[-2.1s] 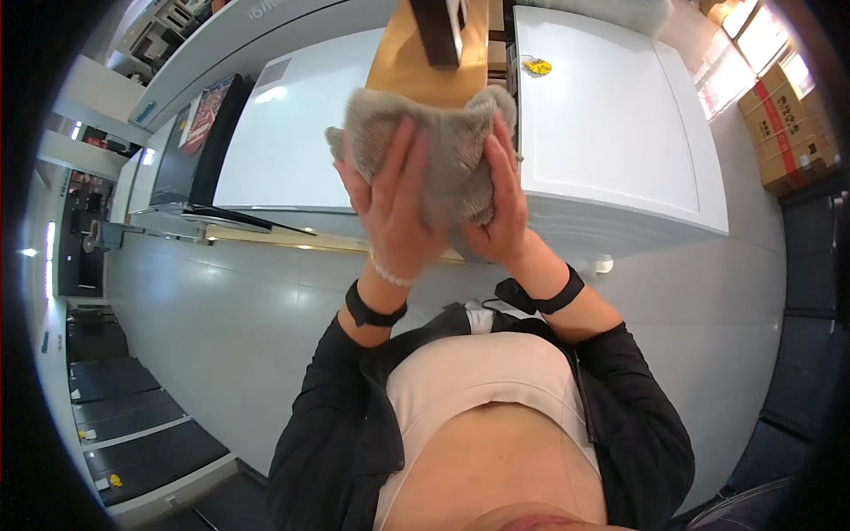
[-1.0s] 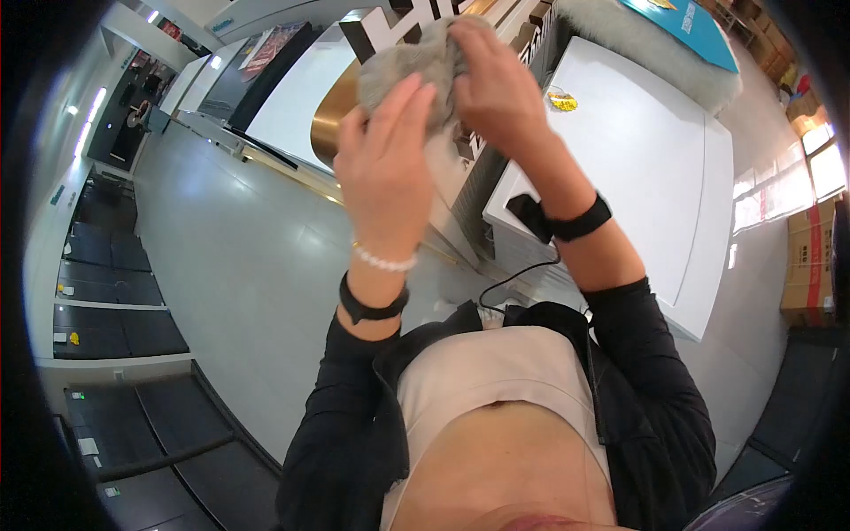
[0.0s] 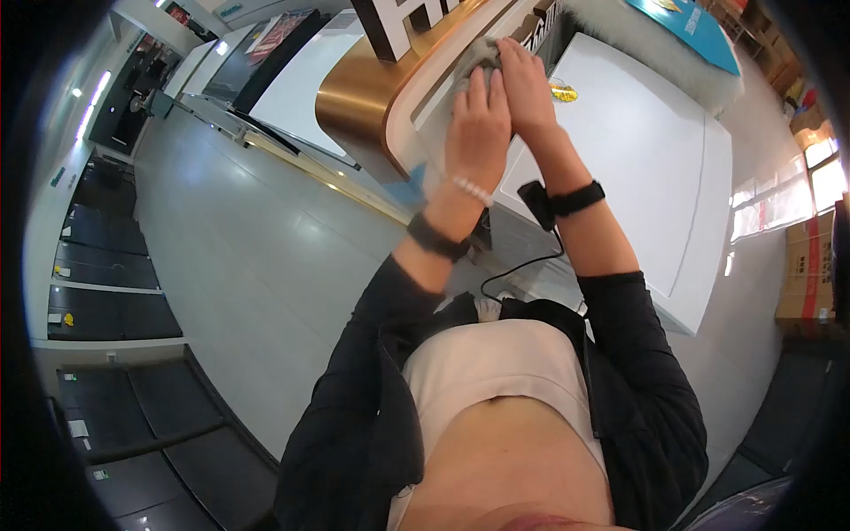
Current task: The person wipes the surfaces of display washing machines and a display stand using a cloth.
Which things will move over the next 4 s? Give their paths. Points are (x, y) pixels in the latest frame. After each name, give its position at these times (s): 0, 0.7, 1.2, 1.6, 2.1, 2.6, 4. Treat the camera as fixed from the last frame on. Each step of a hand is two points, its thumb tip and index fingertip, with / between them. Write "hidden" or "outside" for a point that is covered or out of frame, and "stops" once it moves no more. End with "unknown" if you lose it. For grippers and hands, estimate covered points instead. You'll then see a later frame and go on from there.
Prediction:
gray cleaning cloth: (478, 60) (473, 96) (482, 169) (486, 85) (514, 105) (520, 38) (529, 44)
left hand: (495, 108)/(495, 72) (475, 168)/(470, 127) (480, 190)/(463, 157) (485, 147)/(472, 102) (476, 150)/(471, 117) (505, 130)/(505, 101) (500, 122)/(498, 97)
right hand: (493, 69)/(500, 39) (477, 128)/(471, 115) (491, 177)/(485, 147) (494, 99)/(484, 64) (508, 97)/(492, 75) (532, 38)/(517, 15) (537, 41)/(516, 29)

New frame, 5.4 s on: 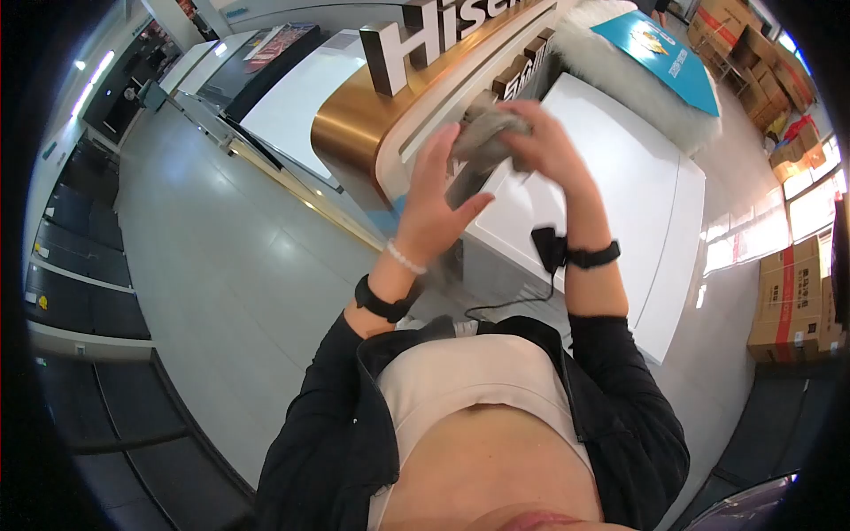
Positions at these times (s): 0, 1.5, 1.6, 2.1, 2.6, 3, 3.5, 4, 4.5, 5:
gray cleaning cloth: (486, 135) (391, 210) (395, 196) (408, 248) (398, 222) (401, 244) (356, 186) (373, 177) (353, 195) (393, 263)
left hand: (475, 184)/(468, 138) (382, 239)/(360, 219) (385, 230)/(354, 213) (395, 255)/(388, 242) (372, 235)/(363, 222) (381, 230)/(377, 226) (298, 179)/(277, 158) (360, 195)/(332, 174) (329, 204)/(334, 185) (375, 259)/(388, 253)
right hand: (502, 138)/(497, 114) (418, 232)/(406, 205) (413, 220)/(401, 195) (430, 249)/(426, 226) (412, 223)/(414, 189) (413, 254)/(412, 230) (393, 208)/(386, 185) (359, 212)/(329, 197) (357, 223)/(333, 206) (402, 278)/(396, 246)

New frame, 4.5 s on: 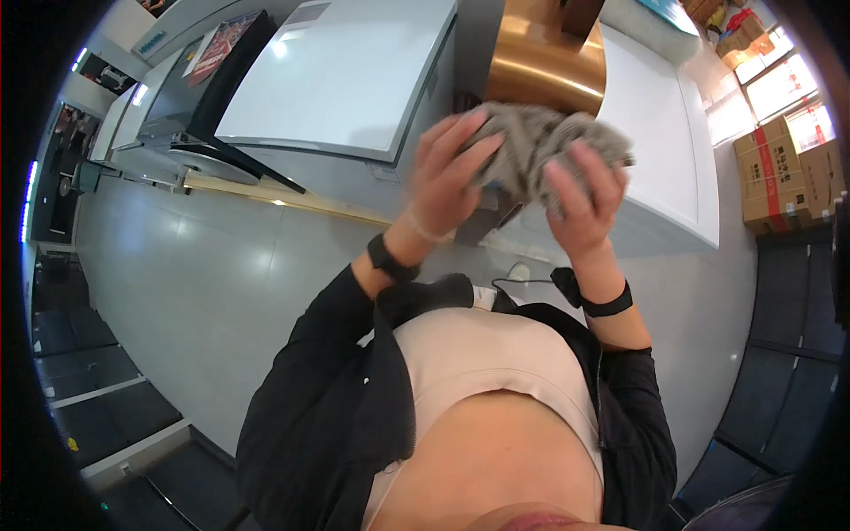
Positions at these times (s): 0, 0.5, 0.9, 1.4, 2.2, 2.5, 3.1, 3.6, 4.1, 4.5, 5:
gray cleaning cloth: (538, 149) (509, 222) (510, 136) (494, 186) (566, 226) (645, 236) (700, 225) (705, 224) (712, 198) (714, 200) (708, 175)
left hand: (477, 167)/(499, 140) (475, 226)/(488, 214) (438, 129)/(427, 111) (472, 199)/(472, 180) (565, 248)/(572, 223) (639, 260)/(641, 228) (686, 221)/(698, 202) (689, 244)/(703, 230) (709, 227)/(713, 209) (715, 228)/(714, 211) (710, 199)/(707, 179)
right hand: (542, 180)/(538, 165) (529, 233)/(522, 202) (537, 163)/(532, 156) (498, 216)/(484, 208) (599, 206)/(588, 194) (642, 258)/(658, 217) (708, 229)/(718, 215) (705, 243)/(711, 225) (715, 218)/(713, 199) (716, 217)/(716, 201) (714, 191)/(711, 177)

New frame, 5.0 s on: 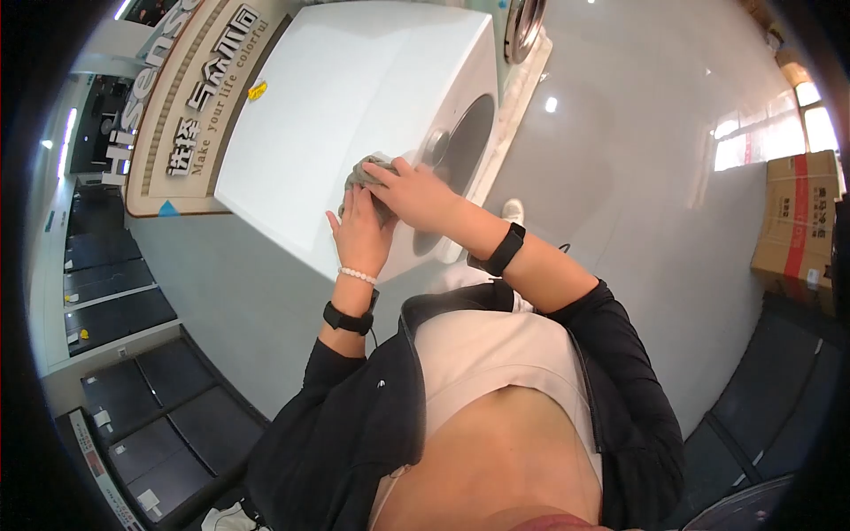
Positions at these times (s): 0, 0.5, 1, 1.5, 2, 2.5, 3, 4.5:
gray cleaning cloth: (368, 182) (440, 55) (499, 9) outside outside outside outside outside
white furry cover: (197, 79) (197, 79) (197, 79) (197, 79) (197, 79) (197, 79) (197, 79) outside
left hand: (393, 218)/(366, 188) (459, 92)/(442, 65) (502, 30)/(494, 7) outside unknown
right hand: (395, 206)/(370, 186) (476, 75)/(450, 60) (522, 16)/(499, 3) outside outside outside outside outside

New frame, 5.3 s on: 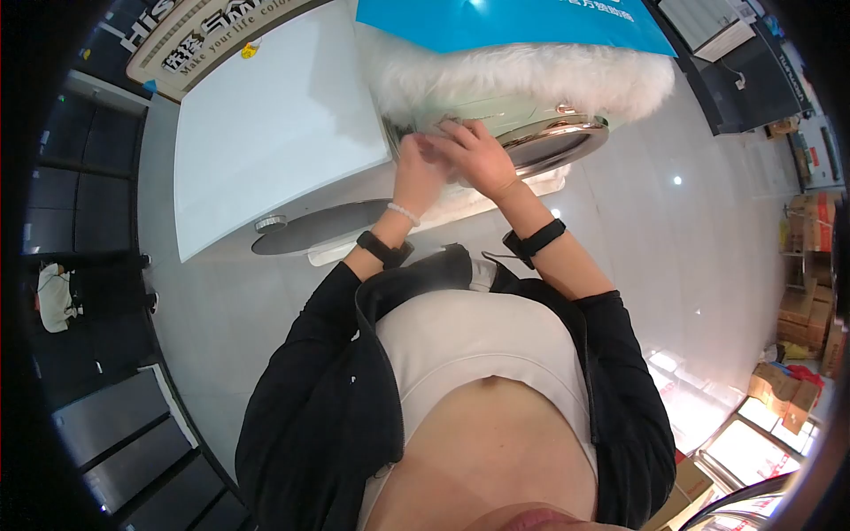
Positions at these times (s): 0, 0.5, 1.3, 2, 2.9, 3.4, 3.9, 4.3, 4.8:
gray cleaning cloth: (445, 139) (451, 138) (455, 138) (453, 125) (534, 155) (607, 103) (626, 87) (632, 70) (653, 102)
left hand: (442, 154)/(425, 137) (442, 151)/(437, 136) (434, 141)/(441, 128) (441, 128)/(448, 116) (527, 161)/(509, 150) (595, 100)/(583, 69) (607, 90)/(605, 71) (618, 79)/(612, 64) (638, 113)/(649, 100)
right hand: (453, 155)/(431, 135) (458, 145)/(448, 127) (454, 143)/(454, 124) (460, 132)/(457, 111) (550, 156)/(542, 126) (625, 103)/(629, 83) (641, 93)/(644, 65) (648, 69)/(646, 60) (654, 116)/(657, 99)

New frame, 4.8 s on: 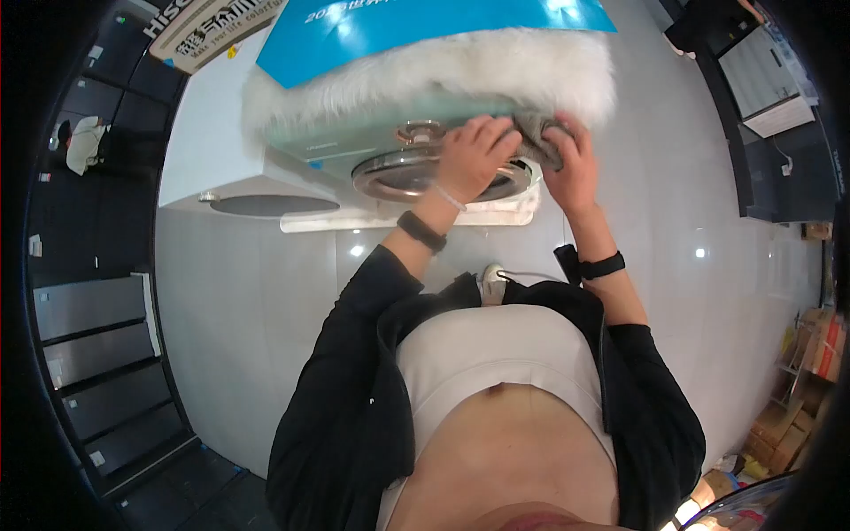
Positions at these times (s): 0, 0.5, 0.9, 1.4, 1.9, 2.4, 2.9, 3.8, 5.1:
gray cleaning cloth: (535, 135) (496, 128) (388, 113) (549, 113) (495, 115) (307, 135) (400, 124) (577, 190) (429, 166)
left hand: (501, 149)/(516, 131) (456, 136)/(464, 116) (371, 120)/(359, 97) (543, 132)/(547, 93) (461, 123)/(484, 93) (296, 139)/(293, 117) (384, 141)/(376, 108) (540, 188)/(555, 168) (401, 178)/(401, 150)
right hand: (549, 156)/(544, 132) (531, 130)/(515, 100) (408, 127)/(383, 98) (570, 135)/(561, 106) (519, 139)/(508, 105) (338, 143)/(307, 120) (437, 142)/(403, 120) (601, 202)/(604, 179) (447, 170)/(457, 147)

